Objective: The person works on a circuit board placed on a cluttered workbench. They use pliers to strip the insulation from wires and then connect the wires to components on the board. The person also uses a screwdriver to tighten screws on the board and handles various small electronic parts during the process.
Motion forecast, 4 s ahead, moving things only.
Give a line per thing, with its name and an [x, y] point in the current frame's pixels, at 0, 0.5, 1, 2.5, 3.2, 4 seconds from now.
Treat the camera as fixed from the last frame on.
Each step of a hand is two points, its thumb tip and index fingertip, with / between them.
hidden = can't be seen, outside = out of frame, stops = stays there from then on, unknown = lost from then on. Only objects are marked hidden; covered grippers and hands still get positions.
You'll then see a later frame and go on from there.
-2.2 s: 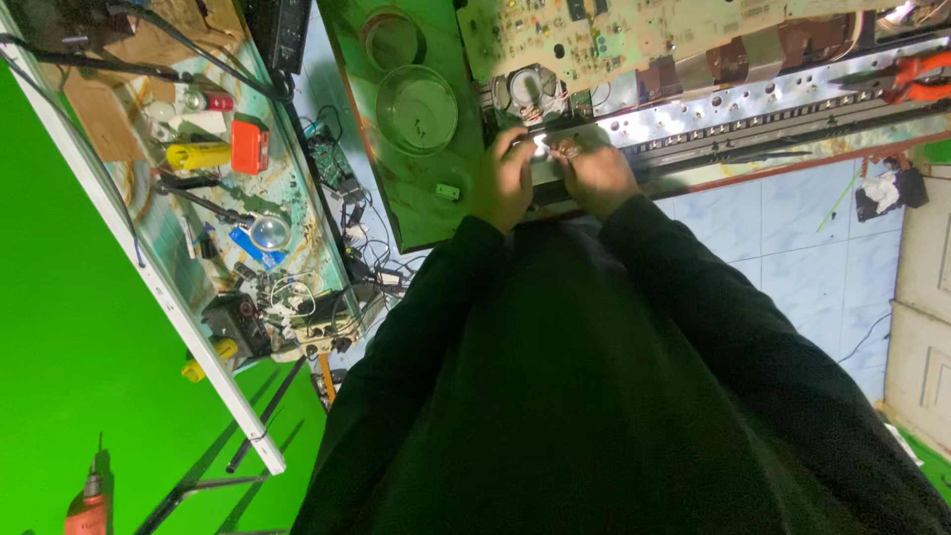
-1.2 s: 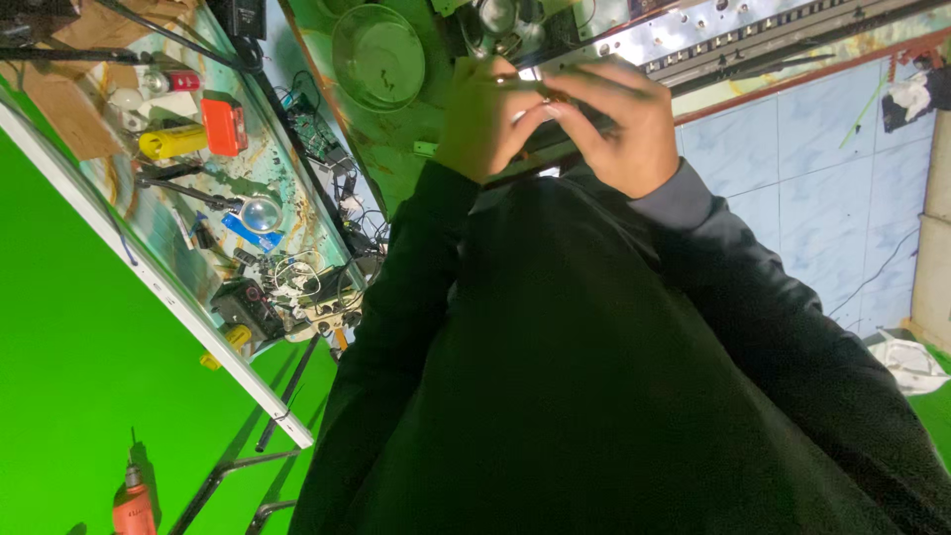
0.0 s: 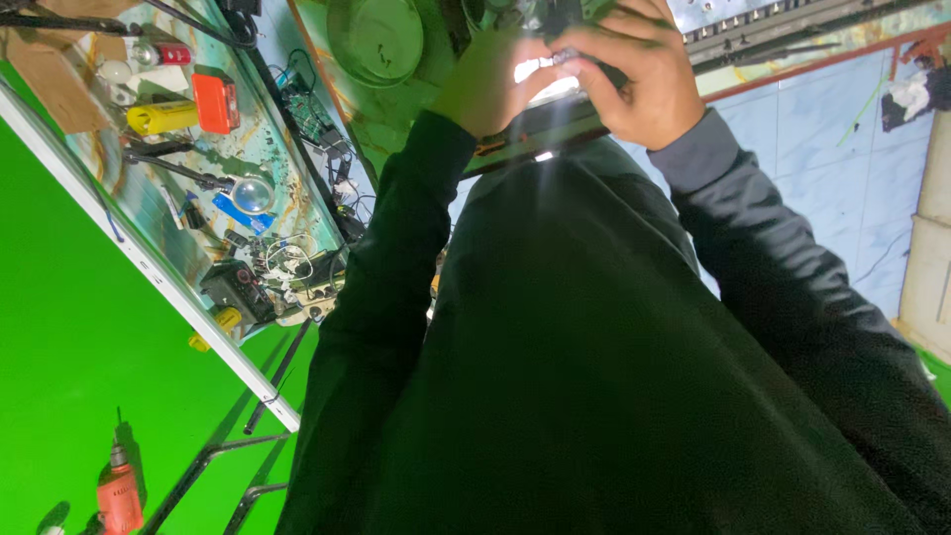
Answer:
small amber-handled screwdriver: [556, 59] [565, 59] [556, 60] [547, 55] [548, 48] [552, 122]
left hand: [571, 78]/[557, 63] [564, 74]/[561, 60] [559, 76]/[546, 56] [554, 67]/[537, 45] [509, 49]/[525, 24] [544, 105]/[587, 109]
right hand: [574, 71]/[570, 52] [567, 68]/[576, 44] [570, 67]/[563, 49] [566, 70]/[575, 43] [579, 77]/[573, 45] [560, 126]/[563, 112]

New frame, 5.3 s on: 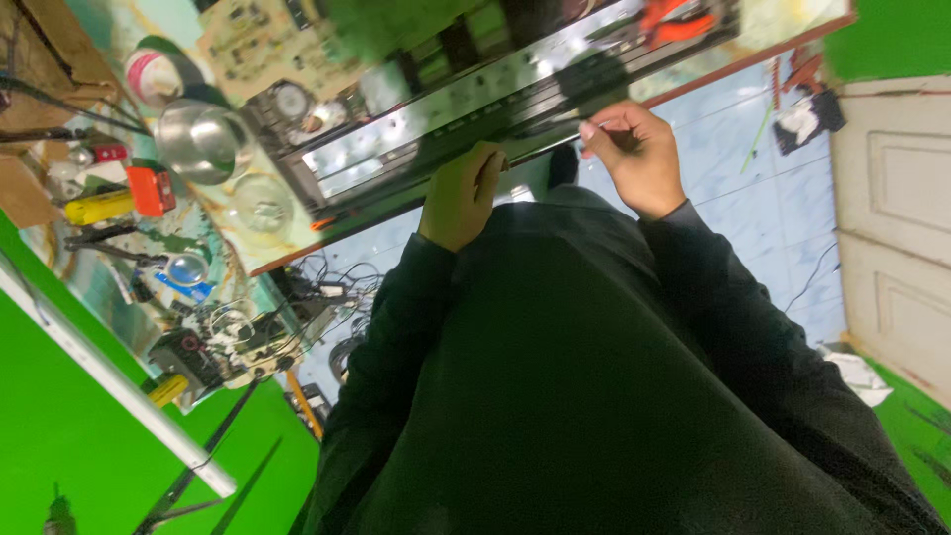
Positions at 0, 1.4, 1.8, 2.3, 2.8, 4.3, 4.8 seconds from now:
small amber-handled screwdriver: [538, 150] [615, 85] [620, 88] [613, 67] stops
orange and black screwdriver: [333, 220] [333, 220] [333, 220] [333, 220] [333, 220] [356, 206] [364, 218]
left hand: [500, 163]/[502, 156] [583, 120]/[584, 120] [598, 112]/[591, 106] [630, 104]/[621, 118] [528, 180]/[521, 178] [348, 222]/[345, 204] [307, 265]/[285, 261]
right hand: [586, 128]/[589, 126] [708, 60]/[717, 39] [694, 79]/[707, 56] [688, 87]/[690, 81] [580, 142]/[577, 138] [392, 208]/[380, 193] [378, 215]/[384, 208]

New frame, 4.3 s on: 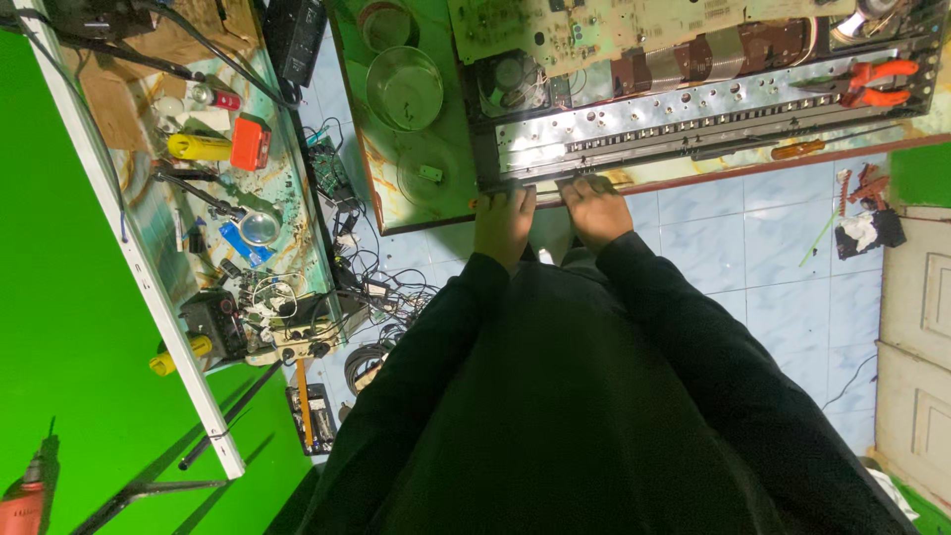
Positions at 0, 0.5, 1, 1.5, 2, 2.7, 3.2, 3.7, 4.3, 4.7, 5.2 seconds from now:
orange and black screwdriver: [517, 198] [555, 205] [645, 200] [628, 135] [614, 147] [607, 153] [557, 131] [541, 135] [563, 82] [569, 93] [577, 77]
left hand: [525, 208]/[529, 190] [539, 226]/[537, 215] [540, 178]/[547, 154] [514, 132]/[514, 118] [510, 113]/[505, 110] [507, 108]/[498, 115] [504, 121]/[505, 110] [533, 114]/[542, 77] [546, 96]/[547, 65] [544, 92]/[547, 61] [565, 84]/[570, 59]
right hand: [575, 205]/[568, 188] [577, 205]/[582, 200] [567, 178]/[563, 166] [550, 117]/[552, 117] [535, 118]/[538, 118] [531, 122]/[535, 120] [525, 127]/[523, 120] [536, 132]/[540, 132] [553, 58]/[553, 35] [576, 67]/[567, 48] [599, 64]/[597, 43]

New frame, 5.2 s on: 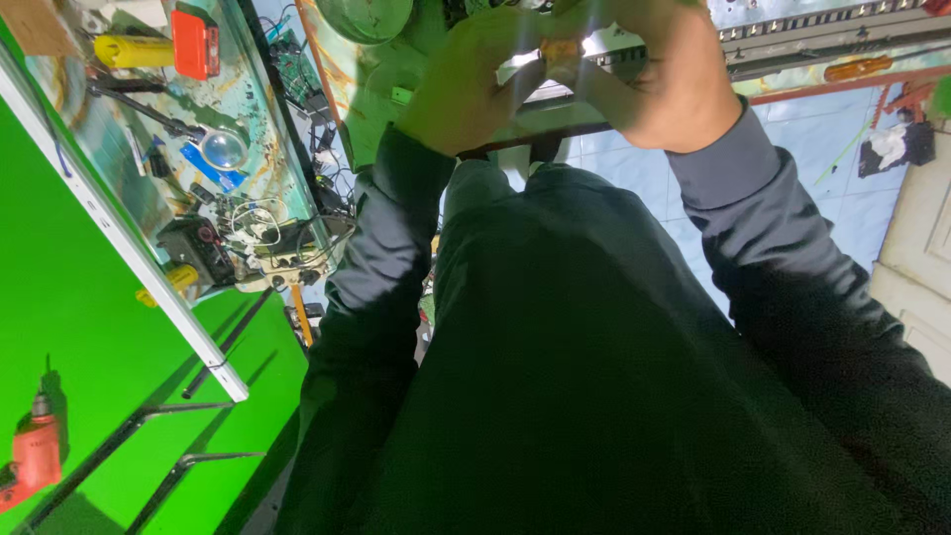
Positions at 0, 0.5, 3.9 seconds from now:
orange and black screwdriver: [559, 52] [558, 60] [592, 24]
left hand: [543, 65]/[550, 30] [546, 76]/[552, 40] [570, 55]/[566, 23]
right hand: [579, 66]/[576, 41] [577, 76]/[577, 54] [604, 42]/[607, 30]

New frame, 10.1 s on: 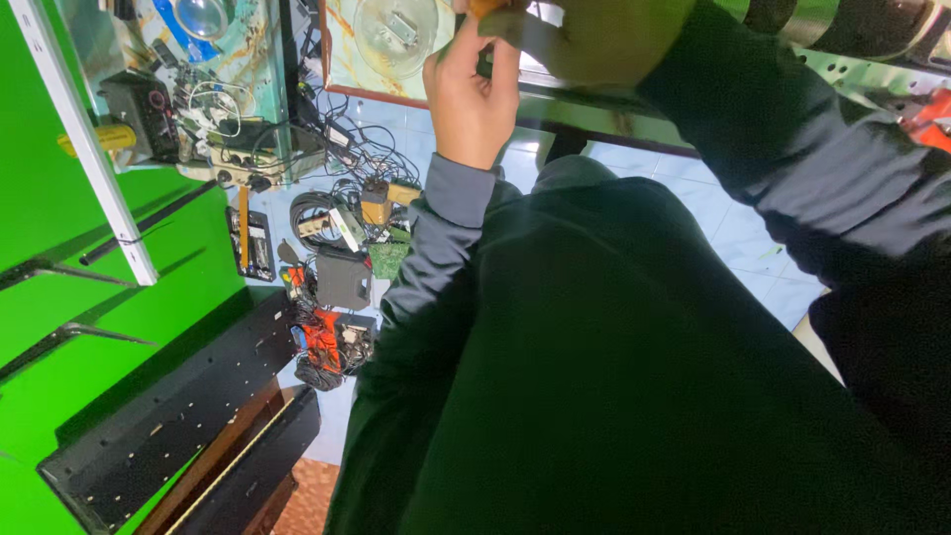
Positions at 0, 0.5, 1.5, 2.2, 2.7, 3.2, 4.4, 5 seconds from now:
orange and black screwdriver: [486, 7] [481, 12] [614, 11] [575, 20] [544, 5] hidden [546, 11] outside
left hand: [506, 43]/[504, 21] [502, 44]/[498, 18] [576, 20]/outside [578, 36]/[586, 10] [547, 23]/outside [536, 17]/outside [535, 29]/outside [540, 12]/outside
right hand: [506, 46]/[495, 25] [505, 48]/[492, 20] outside [577, 31]/[575, 10] unknown

